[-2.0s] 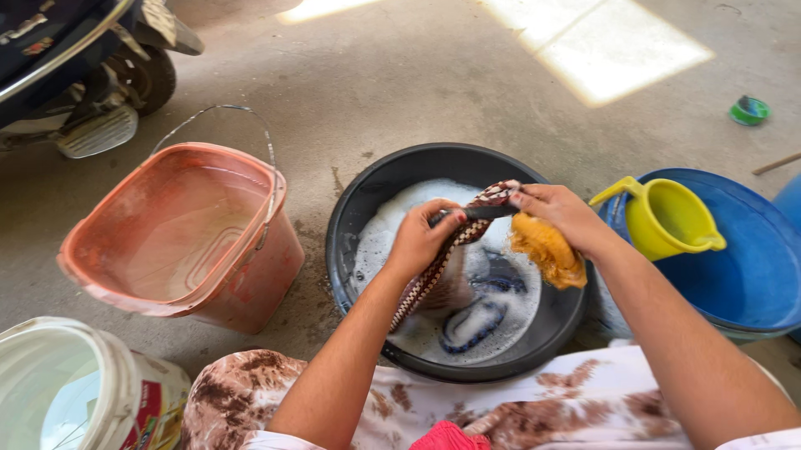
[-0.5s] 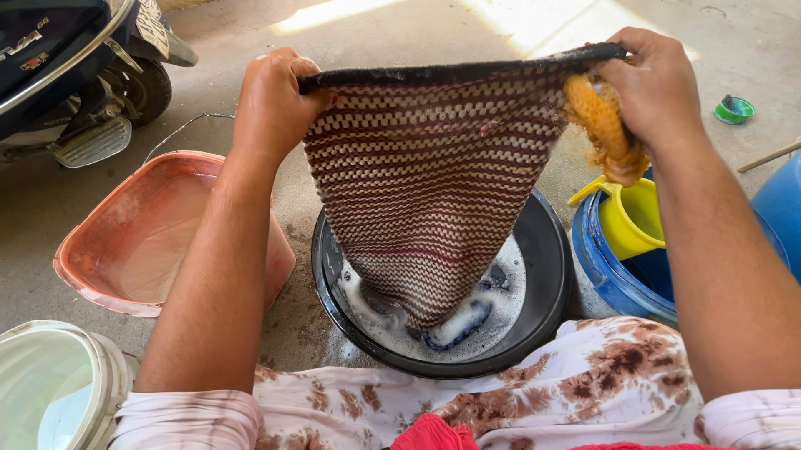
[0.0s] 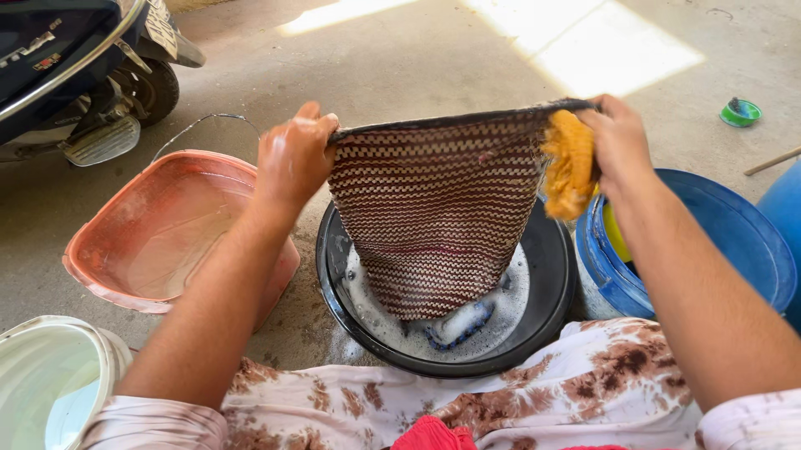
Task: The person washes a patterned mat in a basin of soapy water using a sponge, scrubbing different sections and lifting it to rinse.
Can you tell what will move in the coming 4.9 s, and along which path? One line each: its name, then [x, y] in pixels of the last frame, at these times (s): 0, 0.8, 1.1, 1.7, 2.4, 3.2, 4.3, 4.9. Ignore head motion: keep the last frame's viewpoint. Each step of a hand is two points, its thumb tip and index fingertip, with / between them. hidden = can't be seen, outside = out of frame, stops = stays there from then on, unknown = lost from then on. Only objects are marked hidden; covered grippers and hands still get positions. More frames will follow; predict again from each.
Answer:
brown zigzag patterned mat: [434, 206] [430, 250] [423, 277] [425, 287] [427, 272] [431, 208] [428, 277] [431, 282]
orange scrubbing cloth: [568, 162] [567, 252] [553, 300] [554, 312] [560, 270] [587, 210] [557, 312] [558, 311]
left hand: [333, 135]/[332, 131] [338, 214]/[342, 206] [342, 272]/[349, 268] [358, 288]/[356, 288] [353, 232]/[351, 239] [334, 162]/[326, 135] [365, 292]/[345, 290] [361, 291]/[357, 290]
right hand: [579, 109]/[574, 108] [556, 211]/[540, 224] [536, 266]/[526, 283] [522, 274]/[522, 302] [537, 239]/[530, 256] [588, 158]/[569, 168] [523, 292]/[522, 303] [530, 284]/[528, 299]

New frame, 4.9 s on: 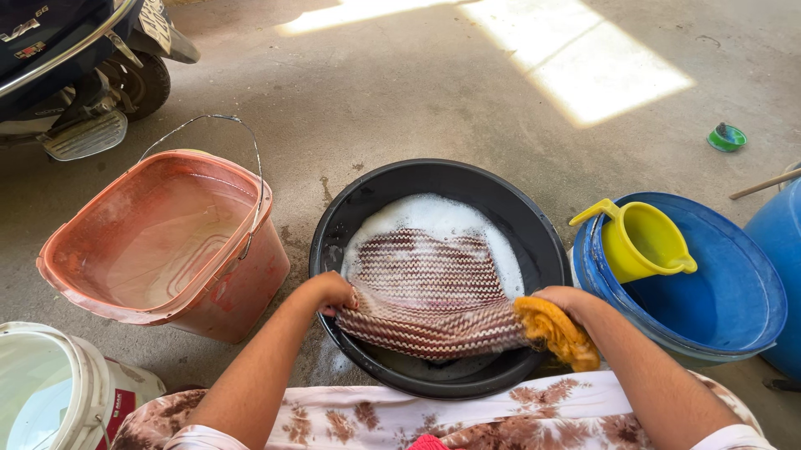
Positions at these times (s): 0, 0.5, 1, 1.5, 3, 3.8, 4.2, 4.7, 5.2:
brown zigzag patterned mat: [428, 297] [426, 291] [429, 295] [427, 296] [432, 314] [432, 300] [431, 305] [428, 317] [448, 243]
orange scrubbing cloth: [556, 331] [549, 330] [542, 322] [547, 330] [548, 319] [557, 285] [560, 301] [540, 306] [495, 168]
left hand: [356, 305]/[351, 304] [366, 290]/[350, 306] [354, 287]/[358, 289] [364, 289]/[352, 301] [354, 275]/[351, 283] [340, 240]/[347, 244] [342, 237]/[341, 243] [357, 278]/[349, 273] [438, 137]/[417, 145]
right hand: [528, 303]/[526, 318] [523, 295]/[518, 315] [522, 284]/[514, 298] [518, 302]/[514, 318] [522, 280]/[515, 295] [546, 246]/[536, 262] [527, 265]/[527, 281] [509, 271]/[504, 281] [501, 122]/[502, 140]

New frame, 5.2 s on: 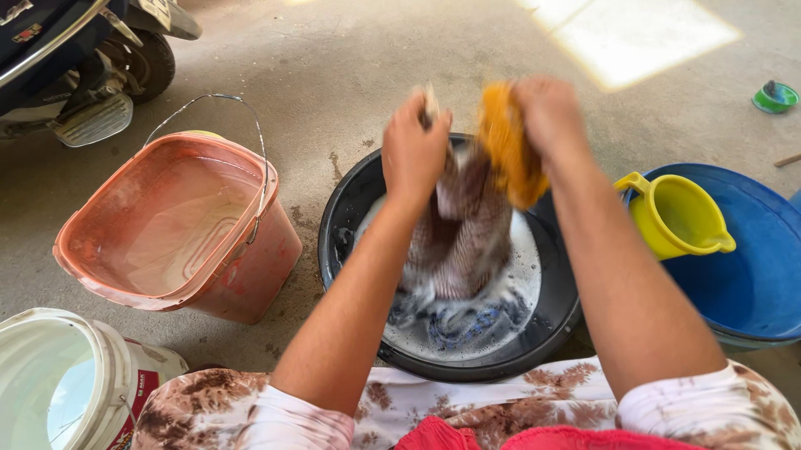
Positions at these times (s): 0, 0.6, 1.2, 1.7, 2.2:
brown zigzag patterned mat: [461, 225] [459, 177] [440, 267] [429, 268] [429, 252]
orange scrubbing cloth: [511, 144] [541, 160] [529, 270] [460, 263] [414, 252]
left hand: [448, 112]/[426, 122] [408, 123]/[389, 139] [378, 272]/[371, 257] [399, 286]/[397, 261] [403, 295]/[400, 253]
right hand: [517, 93]/[518, 113] [548, 109]/[547, 130] [509, 234]/[532, 241] [449, 224]/[466, 236] [414, 267]/[420, 244]

